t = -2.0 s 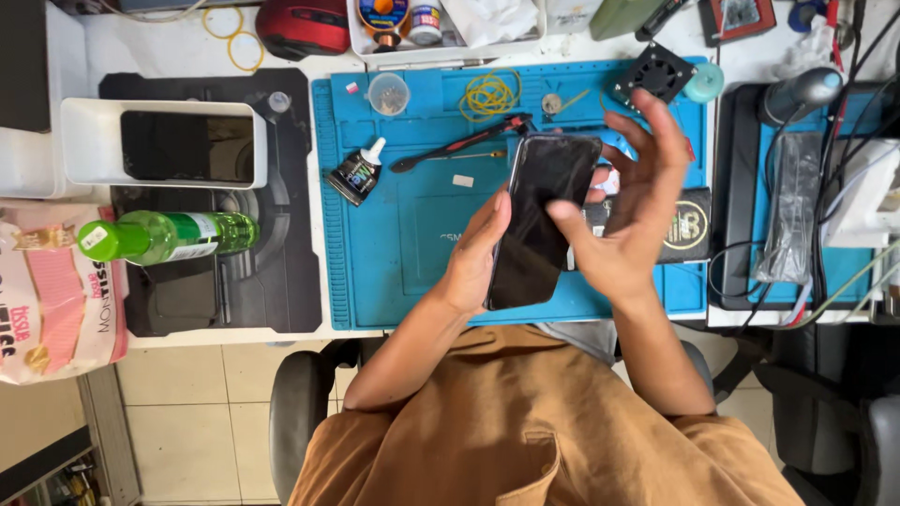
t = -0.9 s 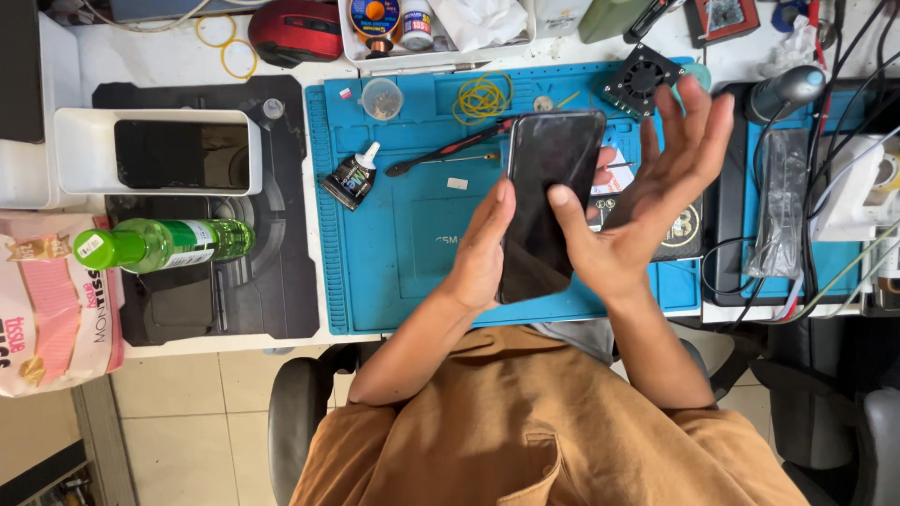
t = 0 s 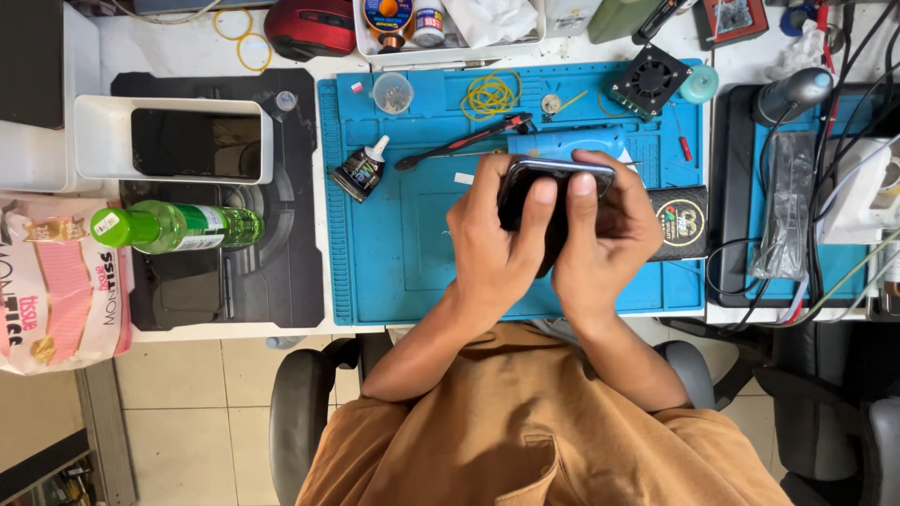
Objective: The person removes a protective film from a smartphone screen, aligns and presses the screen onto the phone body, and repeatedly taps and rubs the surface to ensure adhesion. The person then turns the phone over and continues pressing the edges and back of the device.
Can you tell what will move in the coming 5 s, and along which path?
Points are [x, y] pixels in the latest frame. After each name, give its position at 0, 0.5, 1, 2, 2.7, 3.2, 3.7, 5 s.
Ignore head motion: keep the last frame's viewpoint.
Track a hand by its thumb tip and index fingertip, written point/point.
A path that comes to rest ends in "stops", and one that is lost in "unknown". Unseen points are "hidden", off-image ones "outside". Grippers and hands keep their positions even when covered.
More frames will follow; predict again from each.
black smartphone with blue edges: [553, 214] [550, 225] [539, 218] [584, 120] [533, 121] [539, 108] [510, 155] [553, 209]
left hand: [544, 182]/[528, 175] [513, 175]/[519, 185] [509, 153]/[512, 178] [503, 200]/[522, 191] [535, 221]/[507, 155] [513, 206]/[515, 162] [489, 191]/[443, 72] [554, 187]/[524, 153]
right hand: [581, 177]/[582, 160] [594, 188]/[583, 171] [575, 174]/[585, 128] [601, 208]/[626, 140] [554, 207]/[587, 132] [563, 202]/[588, 130] [558, 219]/[561, 159] [605, 188]/[621, 175]

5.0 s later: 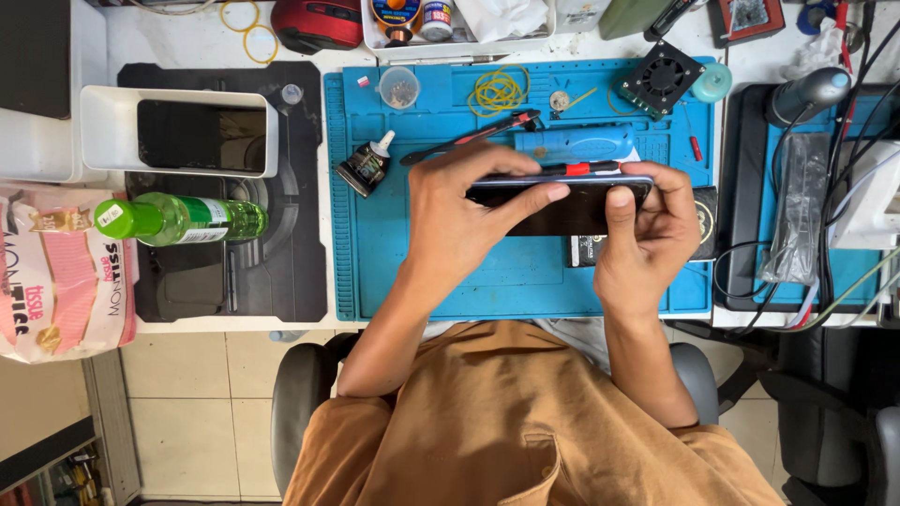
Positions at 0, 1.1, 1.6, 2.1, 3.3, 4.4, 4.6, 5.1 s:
black smartphone with blue edges: [560, 207] [590, 219] [560, 232] [559, 218] [559, 225] [586, 230] [587, 231] [586, 218]
left hand: [562, 185]/[531, 150] [507, 242]/[537, 191] [553, 211]/[552, 163] [553, 184]/[539, 164] [532, 228]/[534, 192] [560, 215]/[559, 198] [562, 211]/[560, 196] [547, 209]/[540, 177]
right hand: [613, 187]/[630, 173] [671, 158]/[673, 142] [578, 171]/[598, 153] [576, 178]/[594, 155] [565, 215]/[577, 197] [619, 180]/[623, 159] [619, 176]/[624, 152] [623, 205]/[646, 181]

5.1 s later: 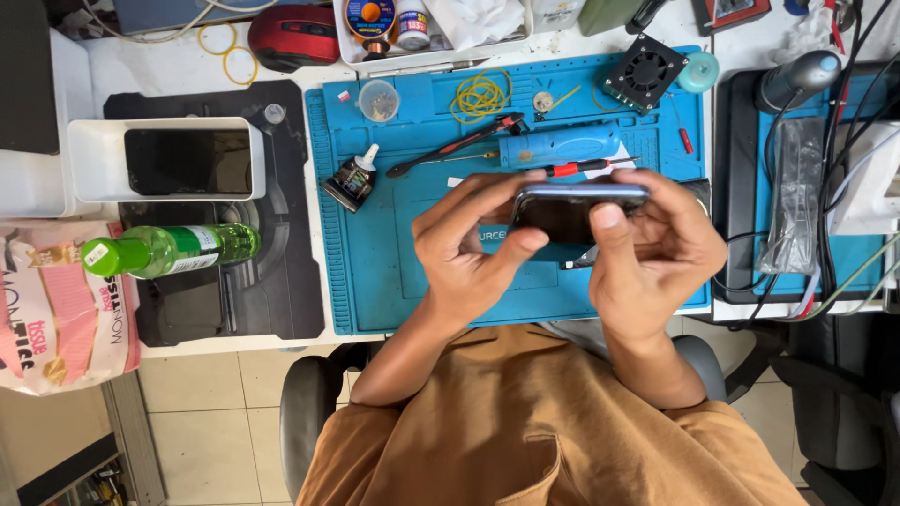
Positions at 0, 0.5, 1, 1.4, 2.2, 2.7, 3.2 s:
black smartphone with blue edges: [571, 222] [563, 237] [548, 214] [554, 201] [511, 161] [527, 171] [522, 168]
left hand: [530, 216]/[521, 183] [517, 211]/[516, 183] [496, 167]/[491, 156] [503, 189]/[487, 112] [445, 176]/[487, 140] [456, 189]/[497, 149] [448, 188]/[494, 146]
right hand: [608, 206]/[630, 180] [617, 205]/[619, 177] [616, 190]/[559, 162] [615, 194]/[516, 177] [560, 187]/[536, 125] [599, 147]/[575, 126] [544, 197]/[572, 119]

